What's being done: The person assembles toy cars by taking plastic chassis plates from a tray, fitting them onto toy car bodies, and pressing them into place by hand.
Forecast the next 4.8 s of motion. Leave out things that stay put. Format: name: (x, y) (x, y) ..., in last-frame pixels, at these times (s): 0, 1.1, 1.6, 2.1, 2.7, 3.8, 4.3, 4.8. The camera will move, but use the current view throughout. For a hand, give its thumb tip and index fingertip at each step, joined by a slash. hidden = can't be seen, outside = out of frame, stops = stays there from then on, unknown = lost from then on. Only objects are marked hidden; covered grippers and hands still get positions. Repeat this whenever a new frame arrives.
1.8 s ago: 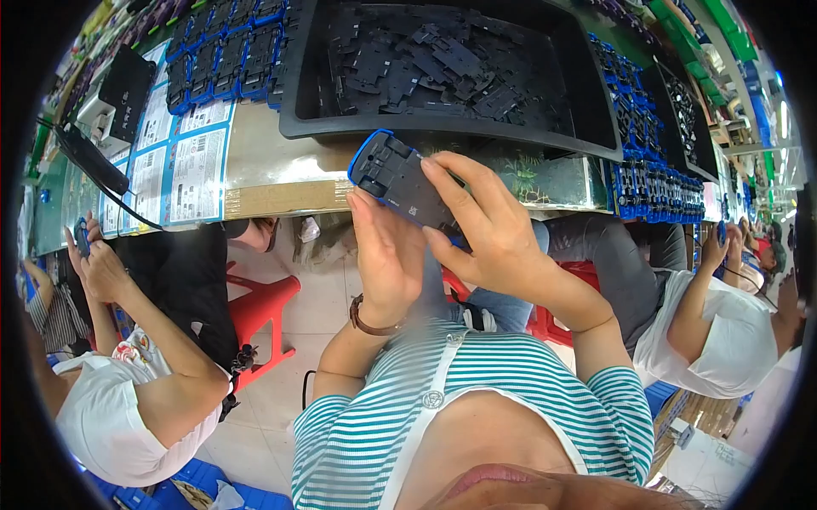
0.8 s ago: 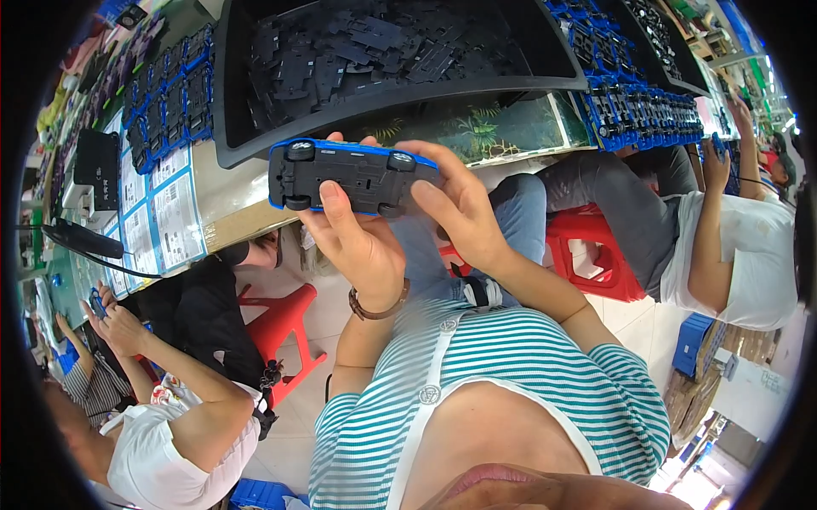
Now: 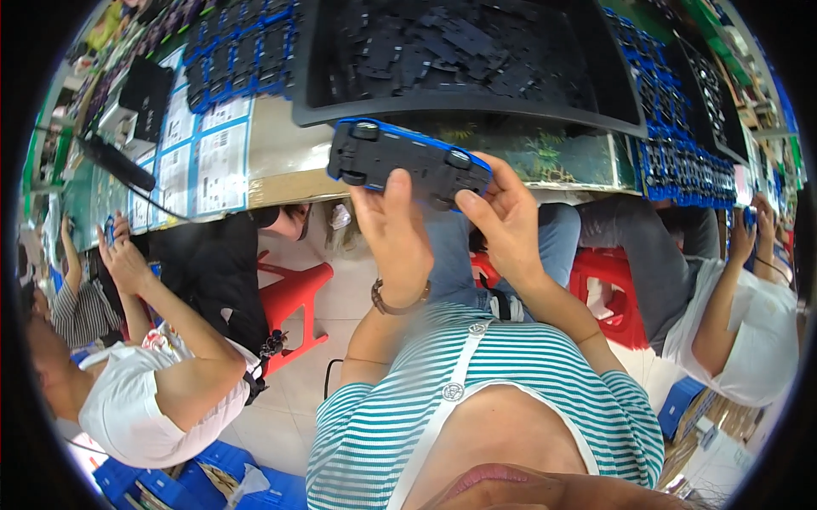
blue toy car body: hidden hidden (644, 170) (555, 220) (427, 194) (432, 189) (427, 185) (425, 184)
black chassis plate: hidden hidden hidden hidden (453, 37) (496, 34) hidden hidden
left hand: (393, 177)/(372, 151) (148, 118)/(146, 123) (196, 31)/(221, 6) (512, 212)/(541, 168) (351, 200)/(406, 156) (363, 183)/(413, 149) (363, 180)/(410, 149) (348, 182)/(416, 148)
right hand: (458, 199)/(464, 155) (577, 220)/(575, 206) (640, 196)/(651, 196) (575, 280)/(593, 266) (473, 44)/(482, 31) (520, 34)/(482, 29) (488, 57)/(511, 42) (536, 45)/(514, 20)

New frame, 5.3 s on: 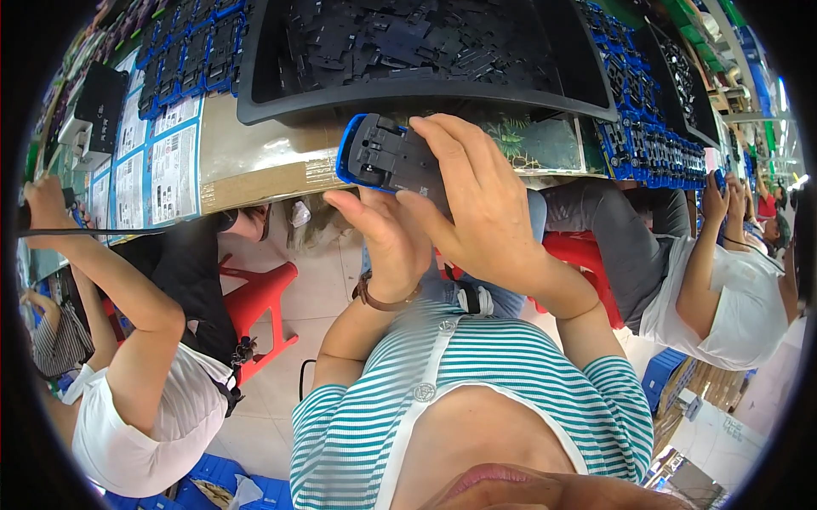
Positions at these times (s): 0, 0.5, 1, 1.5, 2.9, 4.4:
blue toy car body: (402, 167) (396, 163) (401, 166) (403, 169) (240, 171) hidden
black chassis plate: (411, 166) (401, 165) (401, 170) (404, 171) (237, 175) hidden
left hand: (320, 195)/(379, 133) (394, 165)/(385, 124) (383, 164)/(371, 121) (384, 159)/(388, 130) (223, 187)/(215, 167) (527, 194)/(533, 190)
right hand: (417, 198)/(424, 124) (425, 202)/(425, 124) (455, 188)/(449, 147) (458, 194)/(455, 152) (469, 221)/(455, 169) (582, 231)/(596, 228)

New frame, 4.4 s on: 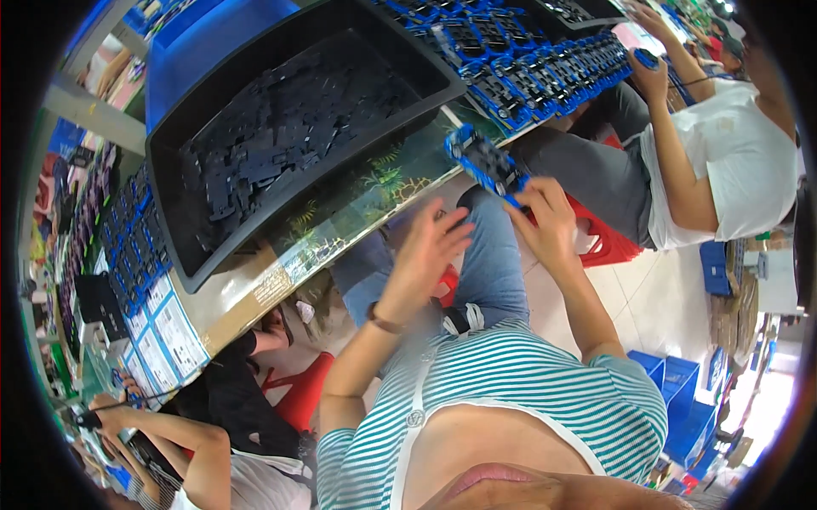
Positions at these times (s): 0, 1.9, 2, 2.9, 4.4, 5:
blue toy car body: (488, 164) (334, 271) (334, 271) (325, 269) (315, 256) (312, 268)
left hand: (425, 217)/(443, 202) (259, 296)/(288, 249) (258, 296)/(288, 248) (257, 294)/(278, 251) (294, 270)/(287, 245) (275, 284)/(268, 253)
right hand: (511, 210)/(521, 199) (305, 72)/(327, 115) (307, 75)/(326, 119) (317, 120)/(337, 95) (337, 287)/(294, 251) (352, 276)/(334, 239)

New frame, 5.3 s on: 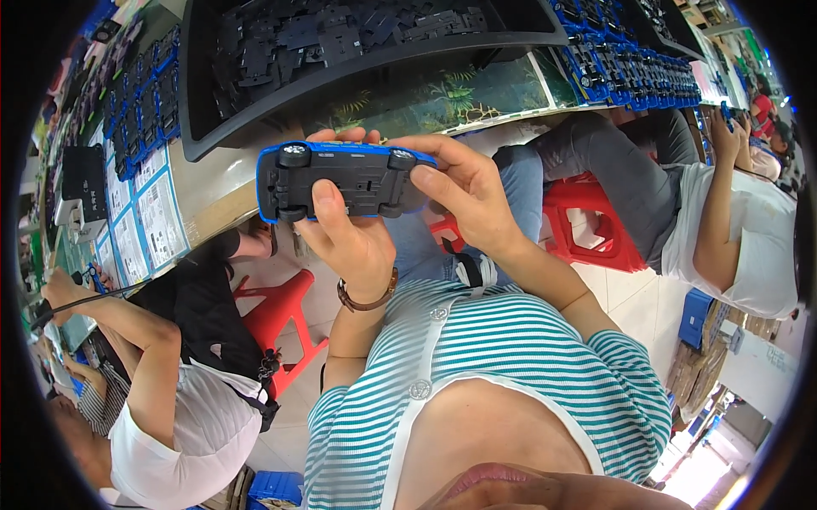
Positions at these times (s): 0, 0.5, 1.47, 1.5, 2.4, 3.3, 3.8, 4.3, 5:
blue toy car body: (345, 180) (342, 173) (225, 208) (209, 202) (213, 187) stops
black chassis plate: (346, 184) (343, 176) (222, 213) (207, 204) (212, 185) stops
blue toy car body: hidden hidden hidden hidden (591, 72) (403, 130) (299, 176) (276, 154) (380, 121)
left hand: (316, 185)/(312, 139) (306, 178)/(307, 138) (190, 219)/(191, 201) (183, 213)/(178, 202) (166, 181)/(166, 173) (324, 142)/(386, 90) (213, 207)/(266, 136) (197, 179)/(242, 118) (299, 170)/(352, 86)
right hand: (414, 176)/(394, 145) (415, 168)/(393, 147) (393, 216)/(383, 147) (403, 210)/(392, 147) (592, 113)/(607, 102) (492, 191)/(494, 157) (451, 25)/(440, 8) outside (450, 157)/(459, 50)

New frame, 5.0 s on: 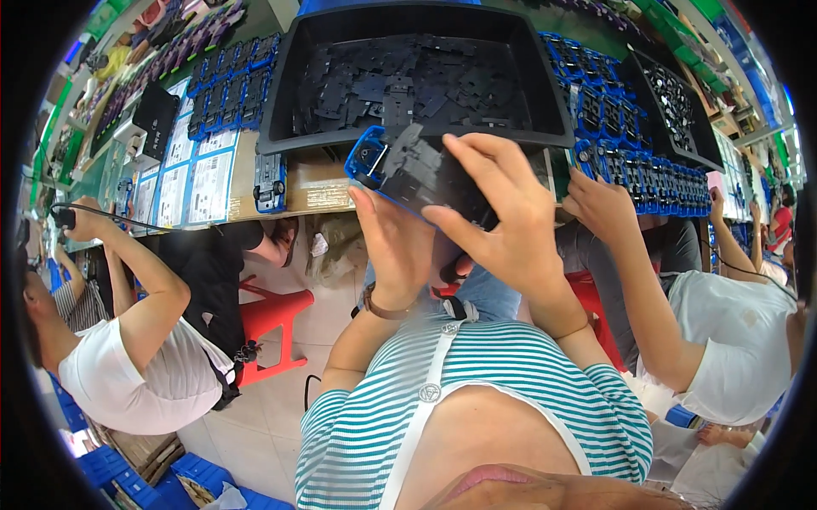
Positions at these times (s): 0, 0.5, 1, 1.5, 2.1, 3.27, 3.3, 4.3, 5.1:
blue toy car body: (408, 178) (470, 202) (493, 215) (487, 207) (429, 190) (354, 186) (357, 184) hidden hidden
black chassis plate: (431, 176) (494, 212) (513, 230) (504, 221) (440, 201) (341, 186) (344, 184) hidden hidden
left hand: (343, 191)/(395, 147) (480, 217)/(482, 182) (514, 235)/(501, 195) (473, 195)/(477, 177) (398, 198)/(405, 179) (285, 172)/(311, 161) (291, 173)/(315, 159) (171, 131)/(166, 134) (478, 228)/(484, 200)
right hand: (440, 211)/(460, 143) (497, 237)/(517, 182) (539, 252)/(525, 221) (530, 240)/(525, 208) (492, 224)/(490, 179) (388, 208)/(391, 181) (390, 205)/(393, 180) (536, 230)/(536, 222) (569, 251)/(583, 247)

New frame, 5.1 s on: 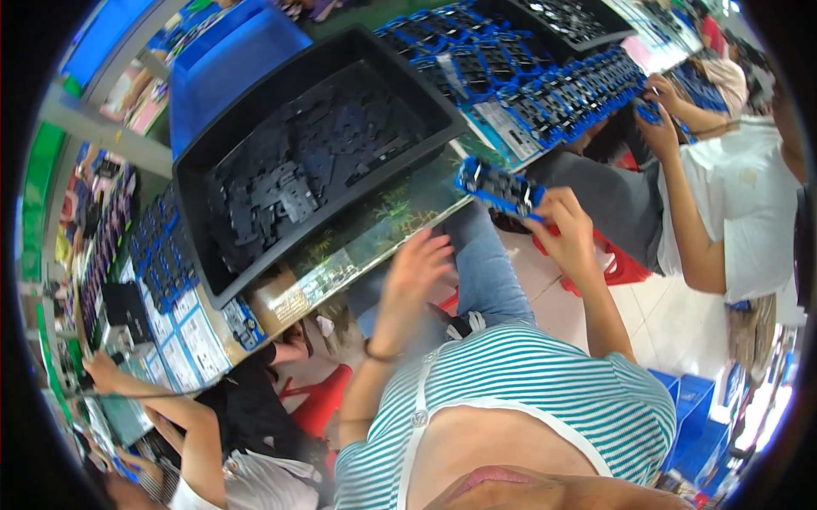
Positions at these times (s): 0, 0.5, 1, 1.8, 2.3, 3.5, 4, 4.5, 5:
blue toy car body: (500, 189) (360, 285) (331, 307) (328, 263) (329, 293) (315, 277) (330, 271) (331, 264) (326, 263)
black chassis plate: hidden hidden hidden hidden hidden (315, 256) (330, 268) stops
left hand: (423, 269)/(421, 231) (319, 302)/(315, 265) (290, 324)/(300, 285) (284, 293)/(295, 244) (284, 317)/(294, 274) (278, 303)/(287, 253) (296, 299)/(312, 243) (324, 265)/(318, 240) (318, 261)/(307, 243)
right hand: (532, 224)/(542, 214) (403, 228)/(396, 216) (369, 111)/(356, 101) (355, 244)/(334, 187) (345, 115)/(339, 108) (352, 273)/(313, 239) (362, 284)/(325, 245) (356, 283)/(325, 247) (356, 291)/(323, 240)

